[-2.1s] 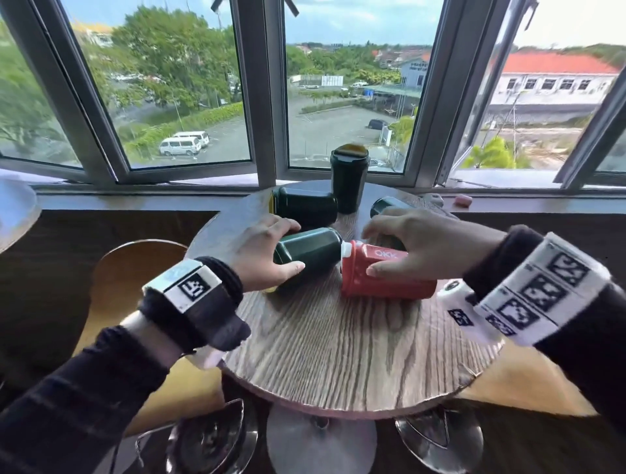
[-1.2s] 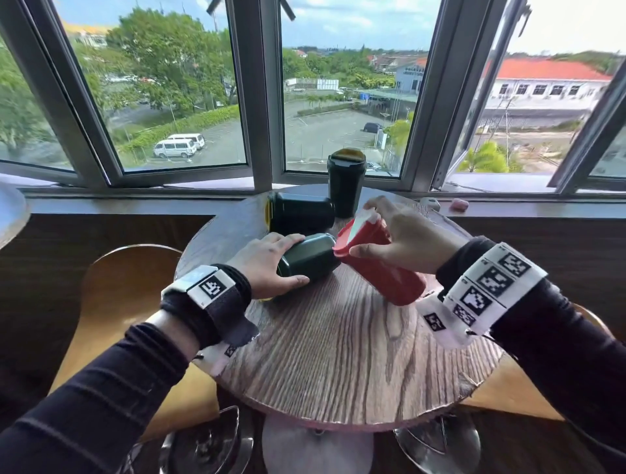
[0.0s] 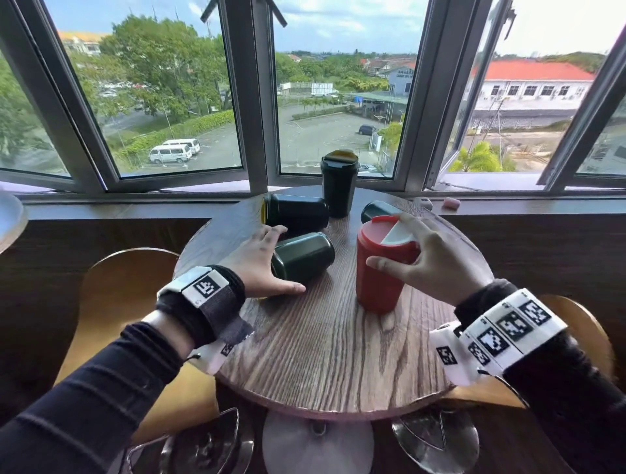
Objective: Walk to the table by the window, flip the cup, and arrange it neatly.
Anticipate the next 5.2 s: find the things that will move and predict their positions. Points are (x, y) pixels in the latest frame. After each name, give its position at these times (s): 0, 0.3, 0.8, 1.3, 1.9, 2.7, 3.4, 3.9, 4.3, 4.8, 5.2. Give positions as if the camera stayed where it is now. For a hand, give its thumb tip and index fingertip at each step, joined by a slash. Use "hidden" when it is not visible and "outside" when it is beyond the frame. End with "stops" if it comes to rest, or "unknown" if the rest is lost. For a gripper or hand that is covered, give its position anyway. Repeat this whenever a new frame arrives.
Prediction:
green cup with yellow lid flap: (295, 260) (291, 261) (311, 237) (335, 237) (336, 240) (327, 240) stops
green cup with yellow lid flap: (383, 212) (383, 212) (383, 212) (383, 212) (383, 212) (400, 225) (408, 224) (392, 208) stops
left hand: (303, 288)/(287, 229) (291, 294)/(271, 246) (309, 247)/(295, 200) (353, 231)/(343, 197) (353, 215)/(341, 196) (357, 214)/(353, 198) (357, 214)/(352, 197) (354, 214)/(352, 197) (354, 214)/(352, 197) (356, 214)/(352, 195) (328, 181)/(315, 178)
right hand: (371, 262)/(391, 211) (370, 263)/(387, 212) (368, 262)/(387, 212) (368, 260)/(385, 215) (372, 262)/(390, 209) (396, 236)/(399, 208) (407, 239)/(398, 206) (382, 198)/(379, 177) (379, 194)/(384, 170) stops

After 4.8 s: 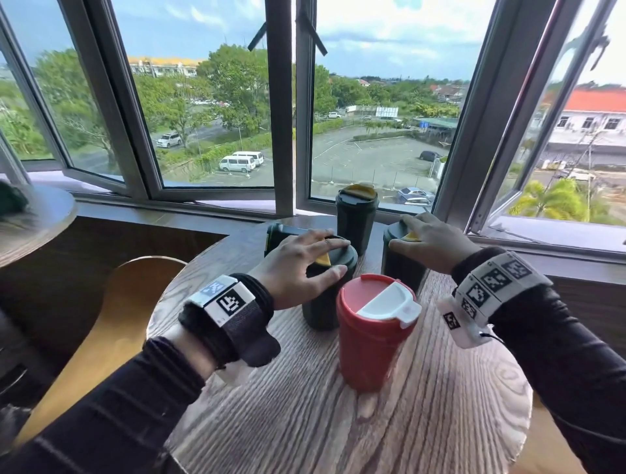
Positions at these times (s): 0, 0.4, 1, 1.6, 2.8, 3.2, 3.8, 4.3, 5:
green cup with yellow lid flap: (326, 284) (326, 284) (326, 284) (326, 284) (326, 284) (324, 282) (303, 287) stops
green cup with yellow lid flap: (286, 236) (291, 238) (299, 241) (306, 226) (327, 222) (326, 231) stops
left hand: (344, 268)/(350, 242) (319, 225)/(314, 216) (293, 230)/(275, 237) (300, 217)/(292, 207) (320, 215)/(327, 206) (343, 271)/(334, 228) (326, 285)/(308, 234) (316, 281)/(302, 234) (321, 293)/(304, 239)
right hand: (387, 241)/(401, 215) (386, 241)/(401, 215) (387, 241)/(402, 213) (388, 242)/(402, 215) (387, 241)/(402, 216) (386, 241)/(400, 223) (387, 241)/(401, 225) (396, 245)/(412, 219) (387, 372)/(370, 292)

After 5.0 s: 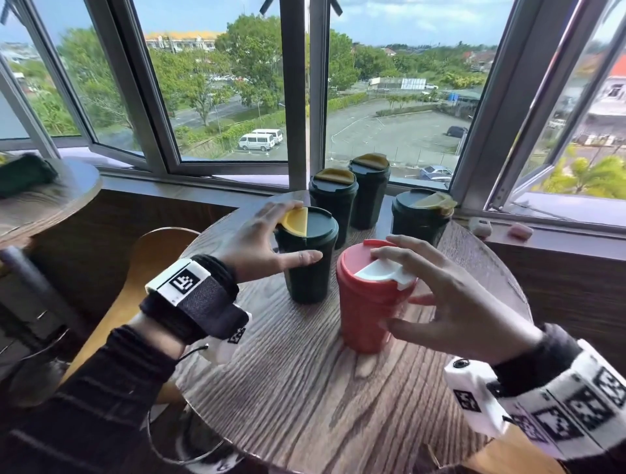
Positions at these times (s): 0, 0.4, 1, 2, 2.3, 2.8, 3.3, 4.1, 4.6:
red cup with white lid flap: (372, 295) (366, 298) (352, 298) (330, 295) (326, 298) (328, 287) stops
green cup with yellow lid flap: (307, 254) (307, 254) (307, 254) (302, 252) (302, 251) (302, 246) stops
left hand: (321, 256)/(308, 205) (320, 265)/(308, 207) (311, 265)/(305, 205) (311, 269)/(307, 205) (311, 267)/(307, 204) (312, 260)/(304, 198) (306, 257)/(306, 198) (307, 200)/(309, 193) (306, 212)/(308, 199)
right hand: (380, 330)/(367, 254) (365, 327)/(370, 258) (346, 325)/(350, 243) (313, 325)/(335, 238) (307, 325)/(333, 240) (311, 311)/(334, 232) (313, 304)/(334, 227) (381, 229)/(397, 194) (405, 224)/(427, 194)

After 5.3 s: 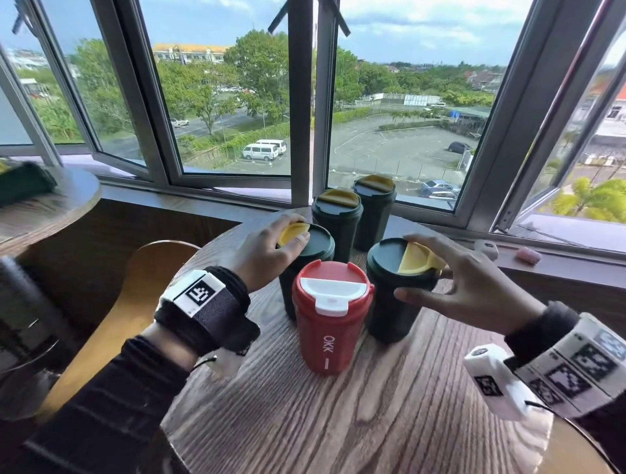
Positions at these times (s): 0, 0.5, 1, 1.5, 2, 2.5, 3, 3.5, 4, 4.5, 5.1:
green cup with yellow lid flap: (399, 288) (401, 302) stops
green cup with yellow lid flap: (337, 222) (337, 222) (337, 222) (337, 222) (337, 222) (337, 225) (346, 226) (383, 235) (391, 237) (393, 237) (396, 241)
left hand: (305, 236)/(309, 226) (308, 235)/(309, 224) (301, 232)/(298, 222) stops
right hand: (402, 295)/(400, 233) (406, 314)/(401, 245) (399, 317)/(404, 250) (395, 316)/(402, 248) (395, 223)/(391, 198) (351, 224)/(341, 185) (351, 231)/(342, 188) (392, 244)/(384, 205) (415, 258)/(386, 211) (408, 261)/(386, 214) (422, 264)/(392, 218)

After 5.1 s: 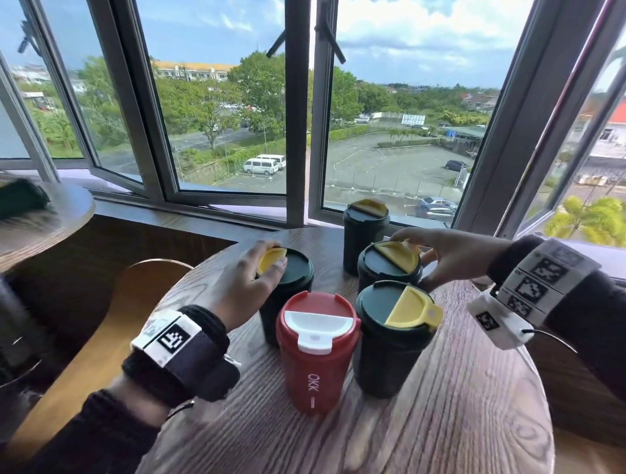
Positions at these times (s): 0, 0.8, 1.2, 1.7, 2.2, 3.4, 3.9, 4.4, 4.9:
green cup with yellow lid flap: (364, 233) (364, 230) (363, 230) (362, 227) (342, 243) (343, 246) (319, 247) stops
right hand: (414, 296)/(385, 246) (365, 205)/(377, 204) (363, 211)/(370, 204) (354, 236)/(371, 214) (346, 249)/(340, 218) (339, 255)/(339, 226) (313, 267)/(302, 227) (323, 268)/(302, 226) (322, 269)/(306, 228)

